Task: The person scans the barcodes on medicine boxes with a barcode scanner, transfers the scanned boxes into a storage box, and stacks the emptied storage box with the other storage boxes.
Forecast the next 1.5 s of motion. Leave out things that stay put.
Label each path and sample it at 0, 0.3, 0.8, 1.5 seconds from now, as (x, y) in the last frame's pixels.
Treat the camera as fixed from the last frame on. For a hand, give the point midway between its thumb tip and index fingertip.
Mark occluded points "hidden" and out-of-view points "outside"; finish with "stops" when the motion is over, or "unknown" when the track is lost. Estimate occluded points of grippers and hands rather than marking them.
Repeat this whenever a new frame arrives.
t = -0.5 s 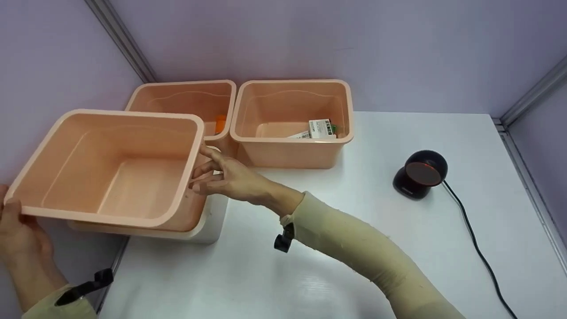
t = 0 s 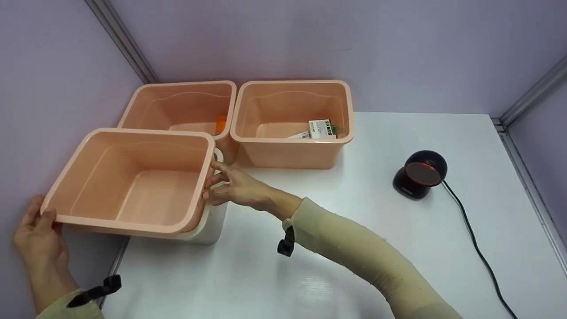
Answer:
peach plastic storage box: (134, 182) (139, 187) (144, 189) (147, 189)
left hand: (56, 200) (66, 205) (71, 209) unknown
right hand: (205, 178) (209, 180) (217, 182) unknown

